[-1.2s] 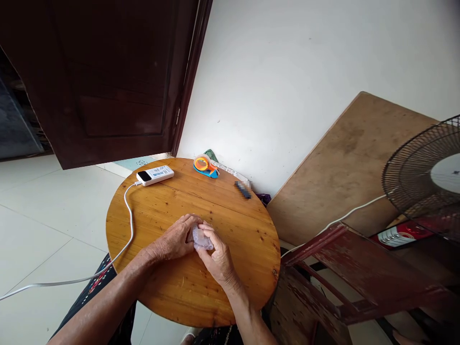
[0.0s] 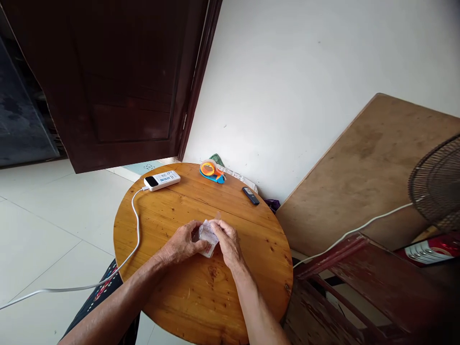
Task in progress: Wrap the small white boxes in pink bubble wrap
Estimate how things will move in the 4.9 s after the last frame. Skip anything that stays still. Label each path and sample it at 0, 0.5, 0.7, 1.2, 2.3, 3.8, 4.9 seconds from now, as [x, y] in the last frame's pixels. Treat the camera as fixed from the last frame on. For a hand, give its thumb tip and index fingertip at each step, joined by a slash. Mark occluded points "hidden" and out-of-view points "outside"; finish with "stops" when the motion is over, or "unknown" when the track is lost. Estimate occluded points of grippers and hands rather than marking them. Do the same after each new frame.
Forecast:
pink bubble wrap sheet: [208, 239] [207, 238] [207, 237] [209, 237] [206, 234] [207, 228] [206, 233]
left hand: [205, 244]/[207, 228] [206, 238]/[202, 218] [206, 237]/[202, 216] [207, 236]/[203, 214] [200, 235]/[204, 227] [201, 234]/[207, 226] [195, 230]/[198, 226]
right hand: [211, 221]/[207, 225] [212, 224]/[206, 224] [211, 223]/[206, 224] [216, 216]/[210, 221] [215, 226]/[206, 225] [210, 231]/[206, 226] [225, 223]/[222, 221]

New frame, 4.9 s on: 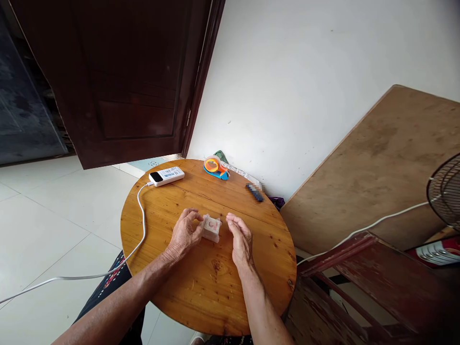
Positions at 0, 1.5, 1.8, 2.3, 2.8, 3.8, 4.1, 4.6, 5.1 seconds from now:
small white box with red logo: [211, 226] hidden hidden hidden hidden [214, 236] stops
left hand: [199, 225]/[202, 222] [209, 237]/[202, 208] [213, 233]/[206, 208] [214, 216]/[213, 211] [219, 207]/[218, 212] [208, 199]/[202, 202] [217, 216]/[208, 217] [192, 198]/[189, 192] [211, 225]/[219, 213]
right hand: [229, 220]/[226, 217] [220, 206]/[218, 207] [222, 199]/[221, 200] [227, 195]/[227, 194] [217, 210]/[220, 208] [223, 210]/[220, 213] [224, 209]/[219, 212] [231, 211]/[231, 214] [233, 213]/[230, 209]

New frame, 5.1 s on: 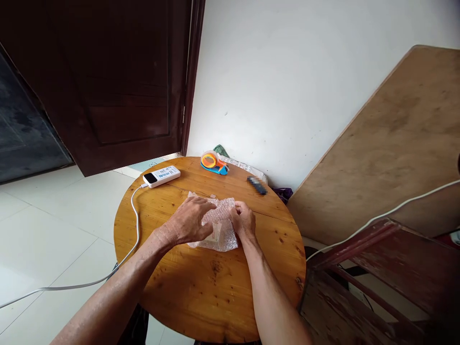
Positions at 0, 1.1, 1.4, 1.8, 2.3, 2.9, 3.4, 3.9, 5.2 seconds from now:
pink bubble wrap sheet: [216, 224] [204, 231] [205, 237] [205, 240] [201, 235] [192, 241] [192, 242] [196, 242] [200, 242]
small white box with red logo: [208, 235] [208, 235] [208, 235] [208, 235] [208, 235] [208, 235] [203, 238] [221, 230] [261, 237]
left hand: [206, 224]/[216, 211] [197, 283]/[208, 283] [202, 264]/[206, 270] [205, 269]/[206, 226] [191, 269]/[205, 225] [208, 287]/[208, 234] [211, 292]/[214, 241] [210, 293]/[217, 243] [233, 265]/[235, 234]
right hand: [233, 209]/[230, 205] [234, 212]/[232, 205] [234, 213]/[231, 206] [235, 215]/[232, 205] [236, 216]/[232, 207] [210, 228]/[205, 211] [202, 229]/[198, 216] [221, 232]/[222, 229] [237, 231]/[228, 219]

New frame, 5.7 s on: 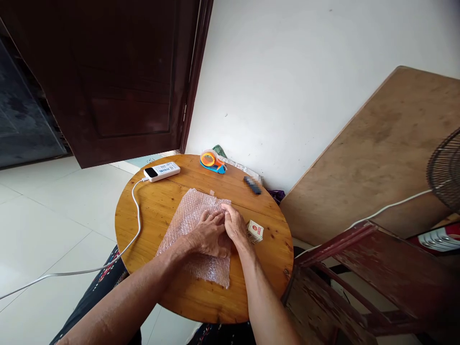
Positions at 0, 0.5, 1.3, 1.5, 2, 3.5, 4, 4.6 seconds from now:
small white box with red logo: [255, 231] [255, 231] [255, 231] [255, 231] [255, 231] [252, 225] [220, 214] [202, 225]
left hand: [225, 252]/[232, 229] [207, 228]/[201, 209] [191, 193]/[192, 192] [188, 190]/[190, 184] [208, 234]/[212, 221] [222, 264]/[218, 228] [219, 260]/[220, 225] [195, 257]/[194, 218]
right hand: [228, 212]/[220, 204] [220, 216]/[219, 208] [220, 216]/[219, 208] [219, 216]/[218, 208] [221, 214]/[218, 207] [246, 228]/[248, 218] [217, 217]/[218, 212] [203, 235]/[205, 216]

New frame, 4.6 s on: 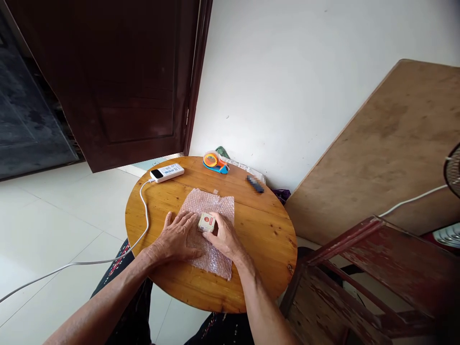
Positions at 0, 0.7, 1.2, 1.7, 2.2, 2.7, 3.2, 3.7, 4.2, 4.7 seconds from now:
pink bubble wrap sheet: [205, 233] [205, 233] [203, 231] [203, 230] [211, 216] [211, 215] [211, 219] [209, 215] [207, 214] [206, 212]
left hand: [200, 254]/[199, 216] [198, 248]/[197, 216] [178, 257]/[188, 257] [184, 246]/[188, 251] [197, 212]/[199, 214] [207, 216]/[203, 213] [204, 219]/[200, 222] [205, 218]/[202, 221] [187, 215]/[187, 210] [187, 218]/[185, 211]
right hand: [208, 232]/[209, 214] [212, 234]/[209, 218] [211, 234]/[209, 217] [207, 231]/[208, 215] [220, 223]/[217, 211] [217, 218]/[218, 221] [217, 222]/[219, 225] [218, 217]/[212, 220] [204, 233]/[200, 227] [202, 231]/[201, 230]

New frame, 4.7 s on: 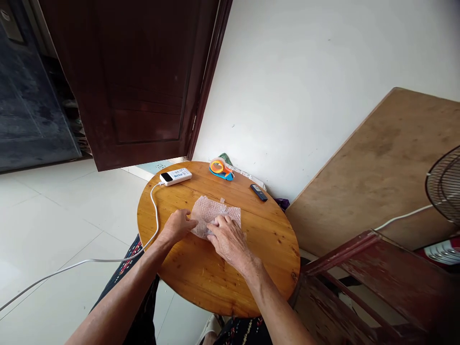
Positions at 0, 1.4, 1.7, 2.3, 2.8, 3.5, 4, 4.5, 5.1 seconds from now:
pink bubble wrap sheet: [214, 217] [225, 225] [226, 225] [218, 221] stops
left hand: [195, 222]/[192, 215] [214, 231]/[219, 228] [216, 231]/[219, 230] [216, 232]/[220, 224] [216, 230]/[216, 217] [215, 234]/[221, 226] [215, 236]/[223, 227] [213, 235]/[222, 232] [211, 231]/[212, 221]
right hand: [210, 235]/[209, 234] [228, 232]/[233, 223] [231, 232]/[231, 222] [224, 225]/[222, 218] [225, 236]/[217, 214] [232, 218]/[231, 214] [220, 209]/[222, 212] [220, 210]/[220, 210] [225, 216]/[225, 216]

